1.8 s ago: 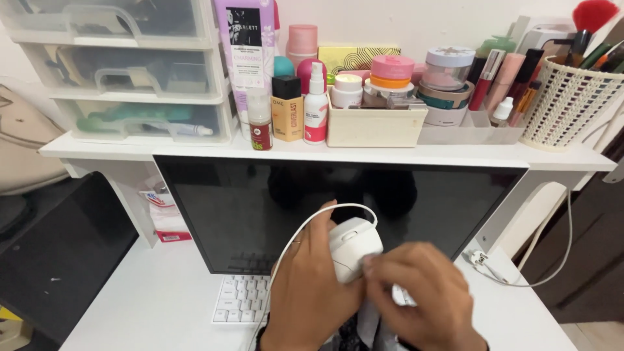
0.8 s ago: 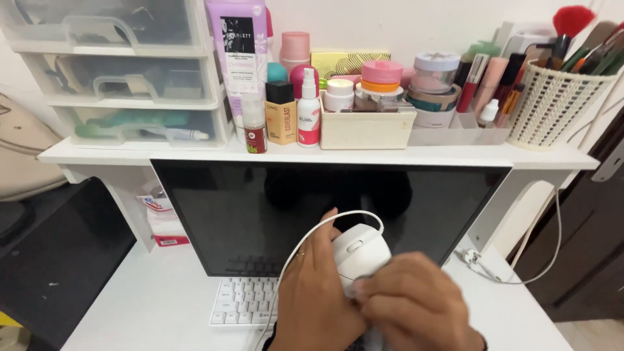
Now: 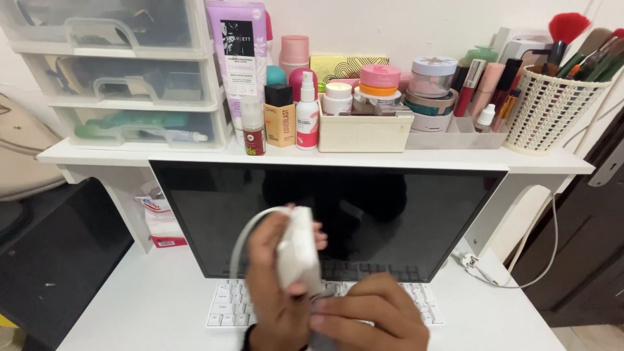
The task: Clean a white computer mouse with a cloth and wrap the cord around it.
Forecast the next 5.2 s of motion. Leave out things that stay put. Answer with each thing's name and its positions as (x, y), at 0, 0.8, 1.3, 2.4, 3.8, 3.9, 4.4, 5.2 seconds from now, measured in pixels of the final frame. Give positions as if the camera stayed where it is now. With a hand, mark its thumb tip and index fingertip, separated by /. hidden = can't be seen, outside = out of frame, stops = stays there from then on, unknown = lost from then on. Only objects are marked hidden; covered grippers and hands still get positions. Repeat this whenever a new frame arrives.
white wired computer mouse: (298, 253) (269, 279) (409, 291) (379, 292) (358, 311) (358, 311) (347, 294) (284, 248)
dark patterned cloth: (322, 327) (310, 265) (410, 228) (428, 262) (394, 284) (395, 284) (377, 290) (308, 279)
left hand: (300, 276)/(294, 212) (254, 295)/(257, 220) (425, 310)/(406, 251) (399, 319)/(383, 252) (387, 326)/(369, 264) (385, 325)/(368, 266) (365, 311)/(352, 262) (270, 260)/(282, 220)
right hand: (333, 316)/(329, 307) (304, 334)/(295, 312) (458, 267)/(434, 217) (460, 211)/(447, 195) (401, 280)/(402, 267) (399, 276)/(402, 267) (387, 255)/(385, 241) (298, 338)/(303, 269)

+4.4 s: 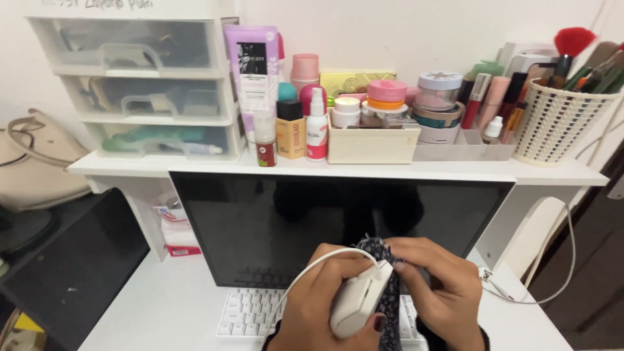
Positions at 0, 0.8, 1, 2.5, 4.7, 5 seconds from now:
white wired computer mouse: (360, 299) (298, 252) (349, 270) outside (199, 295) (284, 324)
dark patterned cloth: (389, 297) (321, 285) (370, 267) (356, 285) hidden hidden
left hand: (377, 317)/(364, 267) (285, 263)/(296, 226) (350, 265)/(348, 232) (380, 340)/(385, 314) (166, 291)/(179, 256) (285, 325)/(283, 295)
right hand: (399, 263)/(397, 249) (310, 344)/(316, 275) (313, 332)/(318, 277) (366, 256)/(346, 269) unknown

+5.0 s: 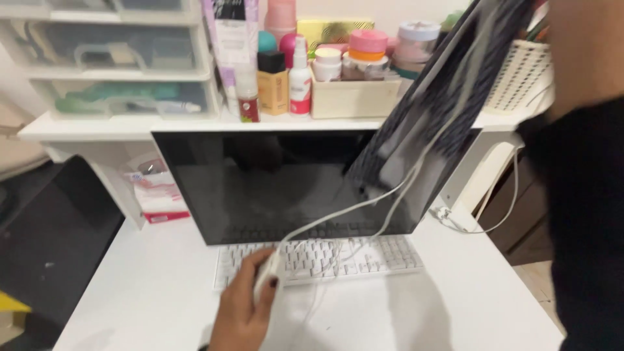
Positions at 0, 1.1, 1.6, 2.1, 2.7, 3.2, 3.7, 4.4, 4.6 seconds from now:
white wired computer mouse: (270, 280) (295, 346) (289, 344) (266, 338) (269, 343) stops
dark patterned cloth: hidden (480, 215) (427, 332) (414, 309) (433, 308) (431, 305) (444, 303) stops
left hand: (271, 280)/(266, 254) outside/(309, 334) outside/(304, 333) outside/(306, 331) (327, 337)/(322, 335) (328, 331)/(323, 333) stops

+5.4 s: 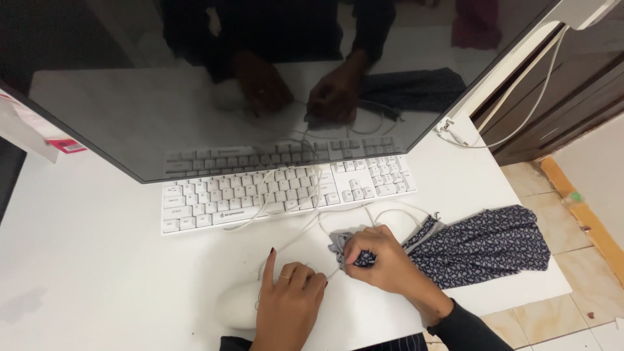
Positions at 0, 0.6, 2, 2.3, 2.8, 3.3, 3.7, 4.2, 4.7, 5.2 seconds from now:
white wired computer mouse: (246, 305) (246, 305) (246, 305) (267, 299) (260, 306) (207, 308) (133, 315) (130, 307) stops
dark patterned cloth: (470, 249) (467, 248) (495, 261) (484, 257) (476, 253) (483, 252) (486, 244) (492, 249) (478, 248) (491, 254)
left hand: (321, 284)/(318, 284) (322, 284)/(317, 284) (318, 282)/(314, 269) (267, 286)/(256, 262) (270, 303)/(260, 279) (216, 303)/(208, 279) (133, 311)/(125, 296) (301, 298)/(299, 275) (322, 291)/(322, 277) (229, 296)/(237, 285)
right hand: (347, 268)/(356, 264) (344, 269)/(351, 265) (372, 241)/(362, 223) (328, 276)/(316, 258) (343, 305)/(322, 281) (368, 278)/(350, 262) (384, 266)/(368, 248) (390, 251)/(385, 237) (348, 292)/(344, 266) (370, 284)/(362, 266)

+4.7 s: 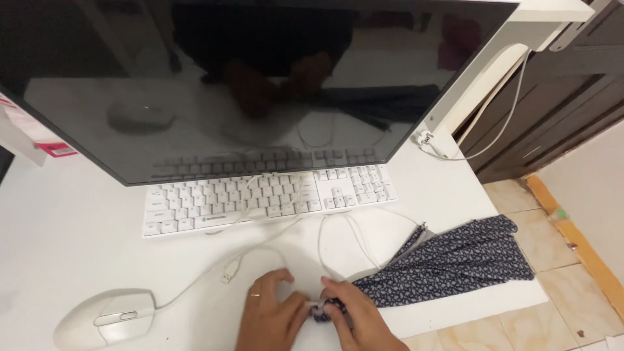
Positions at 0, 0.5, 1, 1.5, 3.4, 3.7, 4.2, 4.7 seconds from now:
dark patterned cloth: (450, 263) (463, 269) (464, 268) (470, 268) (468, 268) (466, 269) stops
left hand: (304, 309)/(304, 295) (211, 316)/(220, 303) (332, 314)/(323, 294) (279, 301)/(283, 291) (172, 336)/(160, 329) (282, 295)/(235, 248) (334, 306)/(335, 296) (248, 280)/(257, 264)
right hand: (329, 309)/(324, 282) (351, 301)/(342, 283) (348, 305)/(341, 289) (350, 303)/(343, 289) (381, 284)/(383, 270) (374, 296)/(371, 284) (364, 303)/(361, 294) (368, 296)/(367, 286)

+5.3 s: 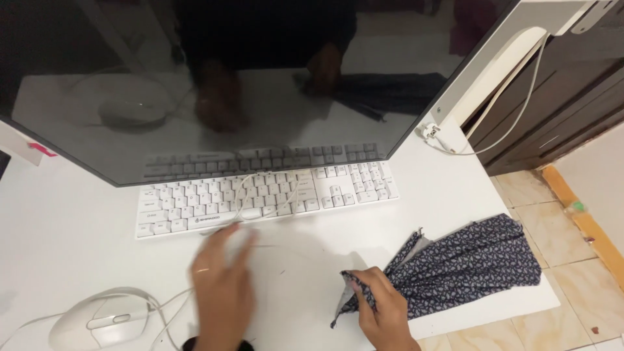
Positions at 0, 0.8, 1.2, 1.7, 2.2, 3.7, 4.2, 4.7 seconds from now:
dark patterned cloth: (458, 268) (460, 266) (431, 262) (430, 259) (427, 258) (430, 262) (423, 264) (382, 290)
left hand: (242, 268)/(252, 232) (304, 291)/(312, 280) (302, 278)/(306, 259) (318, 287)/(317, 265) (326, 292)/(323, 282) (330, 311)/(329, 306) outside outside
right hand: (355, 286)/(352, 272) (421, 253)/(398, 236) (366, 274)/(361, 246) (344, 288)/(342, 271) (350, 286)/(345, 274) (352, 298)/(346, 288) (322, 326)/(320, 321) (309, 294)/(307, 268)

